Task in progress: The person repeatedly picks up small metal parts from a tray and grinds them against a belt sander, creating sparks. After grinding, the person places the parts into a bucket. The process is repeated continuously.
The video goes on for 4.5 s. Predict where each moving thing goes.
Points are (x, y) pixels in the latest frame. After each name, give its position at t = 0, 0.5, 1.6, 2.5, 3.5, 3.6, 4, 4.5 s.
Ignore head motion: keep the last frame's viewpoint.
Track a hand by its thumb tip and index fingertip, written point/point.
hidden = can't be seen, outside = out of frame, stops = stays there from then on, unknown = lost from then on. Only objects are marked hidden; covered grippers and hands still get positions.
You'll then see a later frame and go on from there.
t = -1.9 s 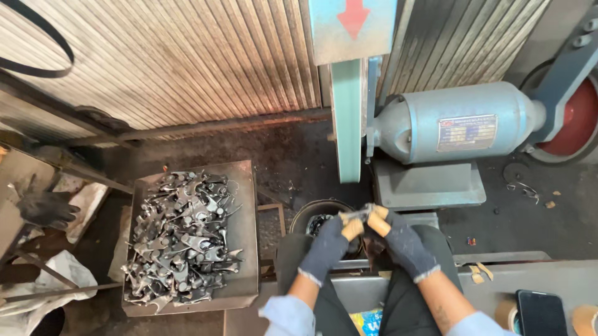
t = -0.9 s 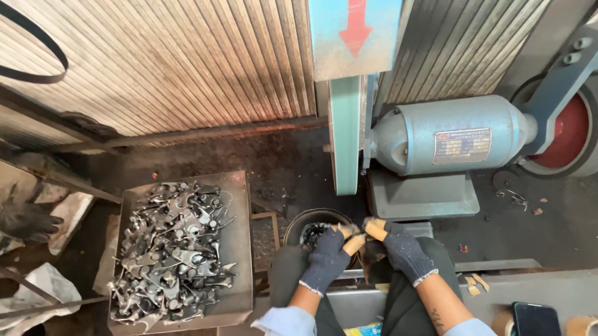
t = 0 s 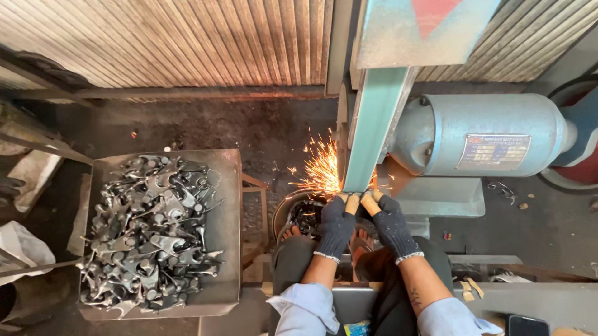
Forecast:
forked metal part: hidden hidden (349, 189) (359, 227) (367, 191) (360, 196) hidden hidden
left hand: (356, 196)/(355, 197) (296, 221)/(290, 210) (348, 194)/(351, 196) (360, 229)/(356, 219) (376, 195)/(371, 190) (362, 213)/(346, 211) (225, 257)/(226, 251) (360, 255)/(336, 227)
right hand: (364, 195)/(358, 199) (374, 220)/(380, 205) (357, 193)/(349, 193) (365, 219)/(357, 227) (379, 196)/(373, 196) (377, 205)/(383, 197) (338, 267)/(337, 246) (371, 237)/(361, 236)

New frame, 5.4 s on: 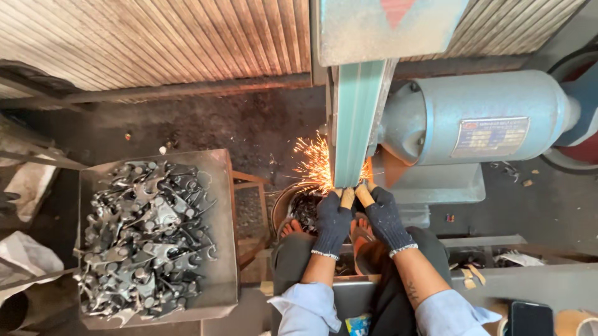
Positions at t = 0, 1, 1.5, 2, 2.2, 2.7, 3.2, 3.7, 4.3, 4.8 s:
forked metal part: hidden hidden hidden hidden (204, 224) (342, 236) (343, 185) (364, 185) (350, 206) (348, 184)
left hand: (350, 189)/(348, 194) (345, 188)/(347, 191) (360, 185)/(365, 182) (216, 243)/(214, 227) (214, 232)/(209, 223) (343, 245)/(343, 239) (344, 183)/(339, 186) (366, 198)/(366, 191) (347, 214)/(348, 211) (347, 186)/(343, 184)
right hand: (359, 188)/(354, 196) (354, 189)/(353, 187) (367, 188)/(366, 185) (333, 246)/(336, 225) (325, 263)/(327, 241) (356, 245)/(347, 235) (350, 186)/(345, 193) (380, 190)/(374, 182) (363, 214)/(357, 211) (355, 186)/(349, 189)

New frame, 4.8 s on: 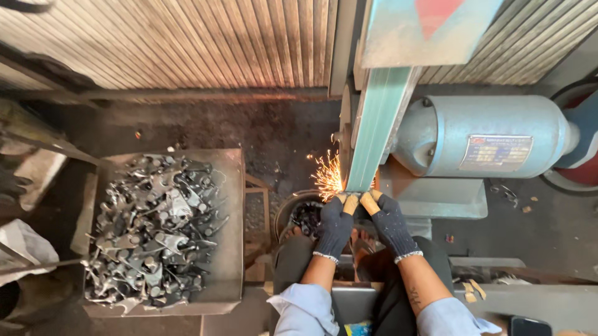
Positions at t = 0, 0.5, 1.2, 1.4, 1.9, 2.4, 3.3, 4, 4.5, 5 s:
forked metal part: hidden hidden (242, 214) (339, 230) (348, 191) (374, 193) (353, 192) hidden hidden hidden
forked metal part: hidden hidden hidden hidden hidden hidden hidden hidden (235, 216) (353, 230)
left hand: (355, 195)/(351, 193) (354, 220)/(345, 210) (251, 232)/(245, 225) (345, 240)/(336, 236) (351, 189)/(351, 191) (374, 201)/(376, 200) (354, 197)/(351, 200) (291, 215)/(286, 198) (247, 223)/(245, 217) (353, 239)/(354, 236)
right hand: (364, 195)/(356, 199) (374, 210)/(379, 197) (328, 269)/(327, 248) (353, 232)/(339, 227) (356, 193)/(351, 191) (384, 202)/(384, 190) (361, 195)/(356, 196) (367, 220)/(376, 206) (335, 262)/(341, 238) (367, 240)/(361, 228)

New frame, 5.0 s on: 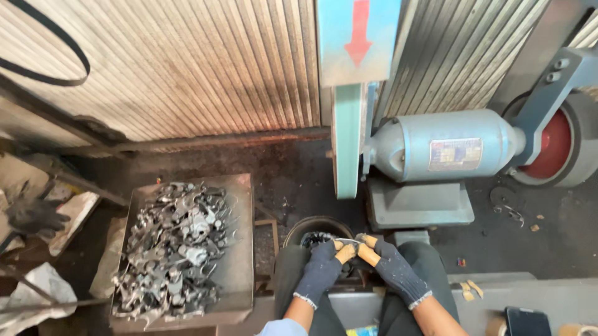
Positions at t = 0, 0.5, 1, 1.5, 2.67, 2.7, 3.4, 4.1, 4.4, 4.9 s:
forked metal part: (349, 241) (348, 209) (365, 207) (352, 223) hidden hidden hidden hidden hidden hidden
forked metal part: hidden hidden hidden hidden (230, 229) (230, 229) (351, 229) (368, 205) (358, 238) (346, 205)
left hand: (350, 248)/(352, 247) (347, 210)/(347, 210) (363, 209)/(363, 209) (350, 229)/(354, 232) (237, 231)/(236, 225) (235, 229)/(234, 223) (351, 236)/(352, 240) (369, 211)/(371, 211) (357, 242)/(355, 237) (349, 208)/(348, 208)
right hand: (362, 249)/(357, 240) (354, 209)/(350, 212) (373, 209)/(367, 211) (363, 229)/(359, 231) (338, 267)/(338, 259) (332, 273)/(332, 262) (360, 235)/(353, 233) (375, 210)/(373, 207) (364, 231)/(360, 239) (353, 205)/(349, 211)

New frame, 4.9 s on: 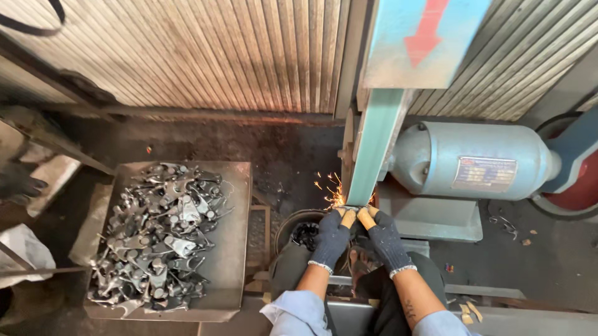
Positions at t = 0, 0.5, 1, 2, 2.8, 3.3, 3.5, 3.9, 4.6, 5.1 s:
forked metal part: (352, 207) (367, 211) hidden hidden hidden hidden hidden hidden hidden hidden
forked metal part: hidden hidden hidden (350, 207) (358, 244) (354, 208) (357, 210) (369, 212) hidden hidden
forked metal part: hidden hidden hidden (240, 196) (240, 196) (240, 196) (240, 196) (240, 196) (260, 197) (358, 228)
left hand: (355, 211)/(353, 210) (370, 220)/(368, 216) (236, 199)/(234, 198) (351, 209)/(352, 209) (366, 249)/(360, 237) (352, 211)/(350, 207) (356, 212)/(353, 213) (371, 215)/(371, 216) (276, 210)/(269, 205) (355, 234)/(357, 239)
right hand: (360, 209)/(354, 213) (375, 223)/(374, 218) (329, 290)/(334, 266) (359, 210)/(356, 210) (371, 231)/(365, 238) (361, 211)/(356, 212) (362, 212)/(357, 215) (378, 219)/(375, 218) (334, 274)/(336, 263) (366, 235)/(358, 234)

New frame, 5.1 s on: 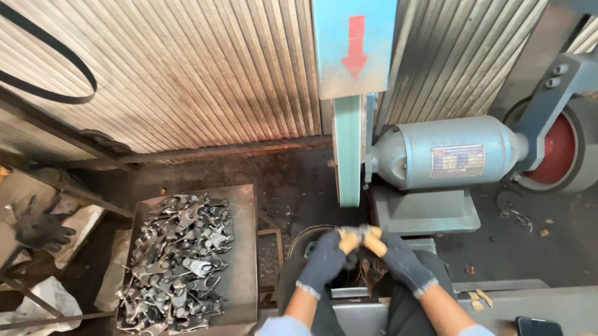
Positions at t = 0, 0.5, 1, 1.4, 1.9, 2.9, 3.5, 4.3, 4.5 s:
forked metal part: (356, 231) (359, 217) (361, 243) (362, 225) (351, 215) hidden hidden hidden hidden
forked metal part: hidden hidden hidden hidden hidden hidden (292, 238) (352, 216) (359, 219)
left hand: (354, 236)/(357, 242) (361, 220)/(359, 228) (366, 254)/(352, 234) (360, 233)/(364, 230) (350, 219)/(352, 219) (263, 237)/(256, 226) (284, 240)/(280, 232) (354, 216)/(350, 218) (360, 221)/(357, 225)
right hand: (365, 237)/(358, 238) (366, 217)/(363, 227) (371, 235)/(364, 238) (373, 228)/(365, 229) (359, 217)/(354, 221) (357, 259)/(361, 243) (338, 268)/(339, 251) (358, 217)/(354, 220) (365, 217)/(361, 222)

